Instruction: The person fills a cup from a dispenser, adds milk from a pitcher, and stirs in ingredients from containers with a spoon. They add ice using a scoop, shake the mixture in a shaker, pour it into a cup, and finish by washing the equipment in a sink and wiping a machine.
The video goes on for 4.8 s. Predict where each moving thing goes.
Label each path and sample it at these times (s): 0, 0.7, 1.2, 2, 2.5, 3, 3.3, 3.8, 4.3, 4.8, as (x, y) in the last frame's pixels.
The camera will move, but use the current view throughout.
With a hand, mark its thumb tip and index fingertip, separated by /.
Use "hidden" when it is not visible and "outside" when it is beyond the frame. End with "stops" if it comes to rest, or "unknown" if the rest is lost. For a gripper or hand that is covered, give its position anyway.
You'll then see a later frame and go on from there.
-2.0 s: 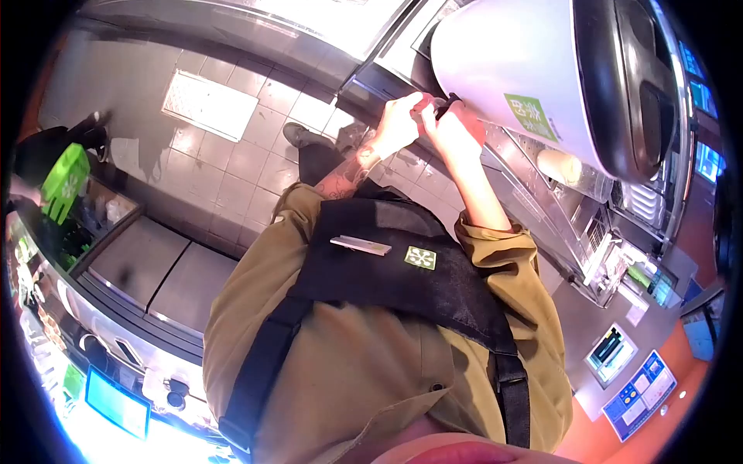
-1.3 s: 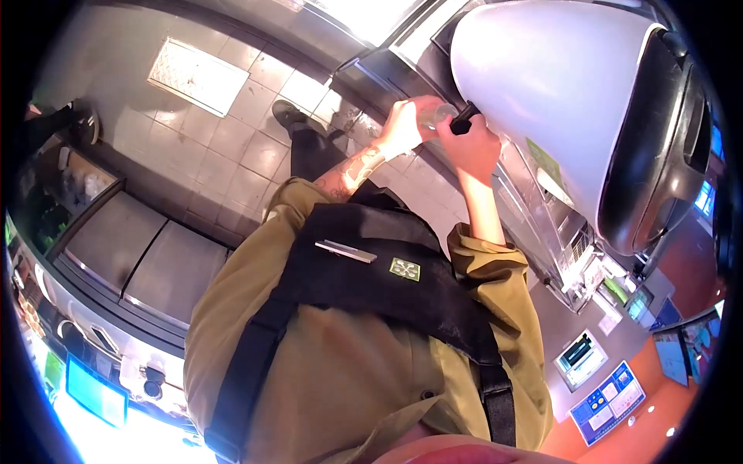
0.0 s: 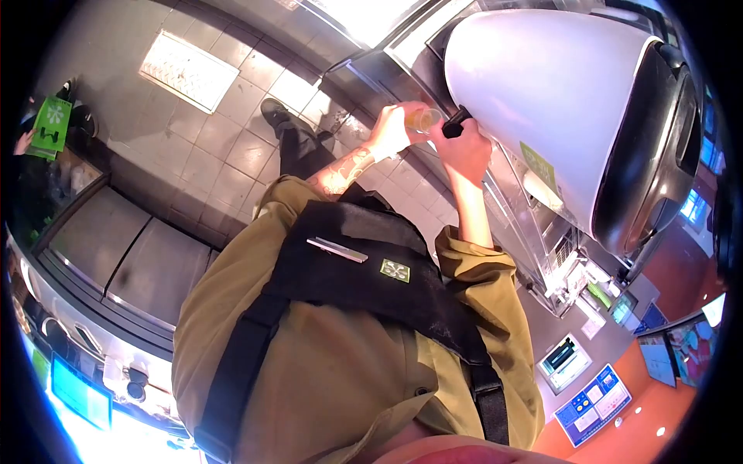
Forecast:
white insulated tea dispenser with black lid: (569, 119) (559, 92) (570, 73) (555, 90) stops
small clear measuring cup: (425, 119) (429, 121) (421, 119) hidden hidden hidden hidden outside stops
left hand: (430, 137)/(425, 107) (439, 138)/(433, 109) (442, 144)/(441, 117) unknown
right hand: (439, 120)/(458, 132) (444, 114)/(465, 133) (453, 114)/(471, 139) (462, 122)/(469, 140) (454, 125)/(466, 140) (458, 118)/(464, 135) (447, 73)/(479, 81) unknown

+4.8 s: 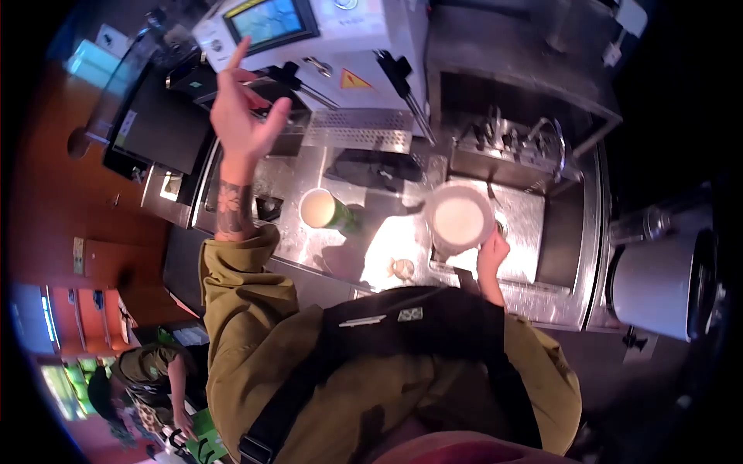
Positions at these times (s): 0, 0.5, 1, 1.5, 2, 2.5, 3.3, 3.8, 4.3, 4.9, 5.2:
white insulated tea dispenser with black lid: (662, 284) (662, 284) (662, 284) (662, 284) (662, 284) (662, 284) (662, 284) (662, 284) (662, 284) (668, 315) (669, 315)
small clear measuring cup: (402, 269) (402, 269) (402, 269) (402, 269) (402, 269) (414, 254) (483, 269) (537, 313) (576, 347) (599, 322) (604, 322)
translucent plastic milk pitcher: (460, 219) (452, 154) (404, 126) (363, 122) (366, 122) (366, 122) (366, 122) (366, 122) hidden hidden hidden
left hand: (290, 94)/(253, 68) (283, 94)/(249, 84) (290, 87)/(254, 73) (306, 91)/(264, 35) (310, 97)/(261, 56) (509, 335)/(510, 327) (571, 318)/(568, 312) (345, 236)/(332, 229) (602, 366)/(603, 349) (618, 348)/(619, 340) (615, 347)/(617, 340)
right hand: (492, 225)/(483, 244) (484, 162)/(477, 182) (446, 117)/(445, 136) (401, 111)/(398, 126) (433, 168)/(431, 170) (532, 341)/(519, 348) (641, 368)/(645, 366) (634, 352)/(640, 344) (626, 344)/(634, 342) (617, 349)/(628, 342) (615, 349)/(624, 345)

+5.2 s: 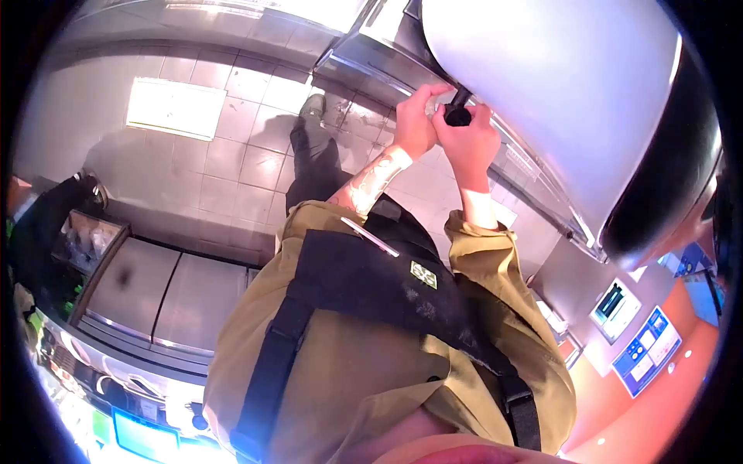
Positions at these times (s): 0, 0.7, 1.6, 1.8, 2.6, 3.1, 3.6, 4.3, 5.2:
white insulated tea dispenser with black lid: (575, 104) (582, 116) (590, 125) (591, 127) (593, 136) (595, 140) (597, 138) (600, 139) (584, 89)
left hand: (440, 104)/(446, 88) (449, 114)/(440, 93) (441, 111)/(436, 93) (440, 111)/(436, 94) (442, 116)/(435, 95) (446, 118)/(439, 96) (440, 119)/(435, 97) (441, 122)/(438, 100) (451, 129)/(444, 102)

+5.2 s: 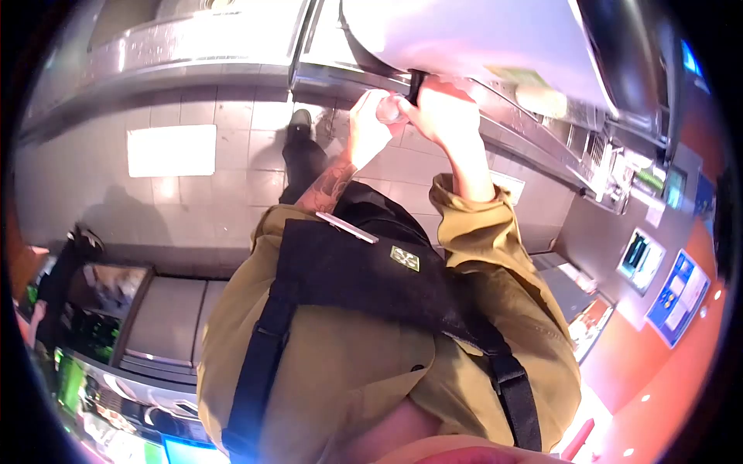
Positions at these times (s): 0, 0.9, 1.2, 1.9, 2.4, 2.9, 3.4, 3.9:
white insulated tea dispenser with black lid: (522, 44) outside stops
small clear measuring cup: (391, 110) (609, 154) (619, 131) (633, 133) (556, 186) outside hidden hidden
clear shaker cup with lime slices: (546, 101) (546, 101) (546, 101) (546, 101) (546, 101) (546, 101) (546, 101) (606, 159)
left hand: (406, 119)/(392, 97) (604, 166)/(613, 145) (610, 131)/(628, 135) (619, 134)/(631, 135) (575, 173)/(564, 165) (214, 20)/(192, 1) (574, 138)/(573, 118) (608, 163)/(617, 152)
right hand: (397, 100)/(432, 95) (465, 257)/(463, 256) (488, 239)/(485, 238) (518, 230)/(521, 226) (512, 237)/(515, 229) (497, 215)/(498, 203) (515, 230)/(515, 228) (541, 237)/(540, 235)

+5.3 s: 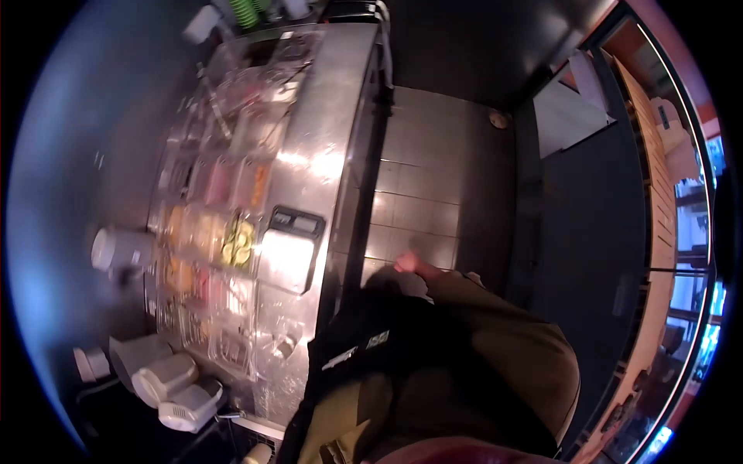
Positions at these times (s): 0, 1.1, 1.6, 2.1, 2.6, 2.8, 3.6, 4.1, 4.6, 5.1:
white strip of printed labels: hidden (385, 10) (412, 15) (417, 14) outside outside outside hidden hidden hidden
white and green order sticker: hidden hidden (434, 25) (434, 23) (413, 0) outside outside outside outside outside
left hand: (320, 338)/(299, 339) (396, 12)/(385, 15) (442, 26)/(444, 26) (440, 23)/(442, 24) (446, 71)/(448, 89) (461, 94)/(466, 109) outside outside outside outside
right hand: (394, 270)/(400, 270) (425, 15)/(425, 16) (434, 23)/(432, 26) (412, 9)/(407, 7) outside outside outside outside outside outside

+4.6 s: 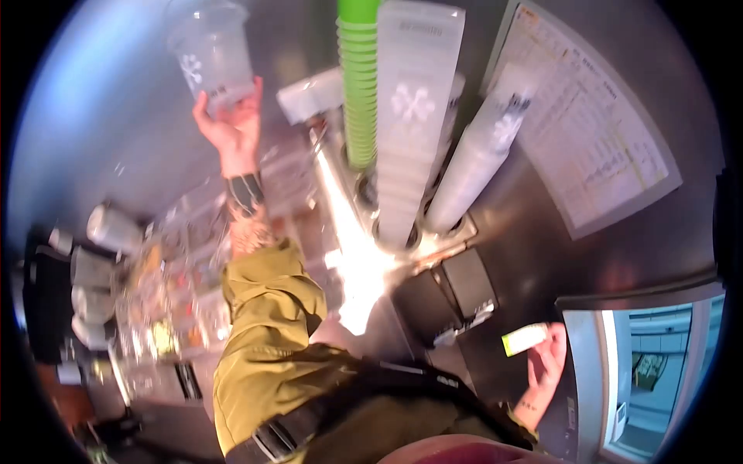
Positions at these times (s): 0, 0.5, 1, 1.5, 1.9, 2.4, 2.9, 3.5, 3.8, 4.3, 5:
clear shaker cup with lime slices: hidden hidden (98, 363) (98, 363) (98, 363) (98, 363) (97, 365) (88, 371) (93, 367) (91, 356) (95, 320)
white and green order sticker: (525, 339) (428, 427) outside hidden hidden hidden hidden hidden hidden hidden hidden
large clear plastic cup with flower logo: (212, 56) (369, 402) outside (175, 463) (126, 384) (117, 379) stops
clear square container lid: hidden hidden hidden (116, 284) (116, 284) (118, 272) (128, 307) (120, 311) stops
long metal scoop spoon: hidden hidden hidden hidden hidden hidden (120, 286) (118, 282) (114, 291) (117, 288) (92, 282)
left hand: (203, 94)/(219, 78) (357, 437)/(371, 401) outside/(264, 462) outside/(182, 459) (137, 389)/(128, 387) (121, 397)/(115, 395) (91, 358)/(86, 364) (85, 367)/(74, 365) (89, 365)/(78, 357) (86, 357)/(78, 344) (85, 327)/(81, 315)
right hand: (543, 351)/(548, 331) (419, 431)/(423, 411) outside/(241, 450) (170, 451)/(170, 447) (118, 341)/(119, 338) (118, 275)/(120, 273) (131, 305)/(131, 303) (116, 281)/(119, 279) (114, 288)/(115, 287) (117, 286)/(119, 290) (95, 284)/(97, 285)

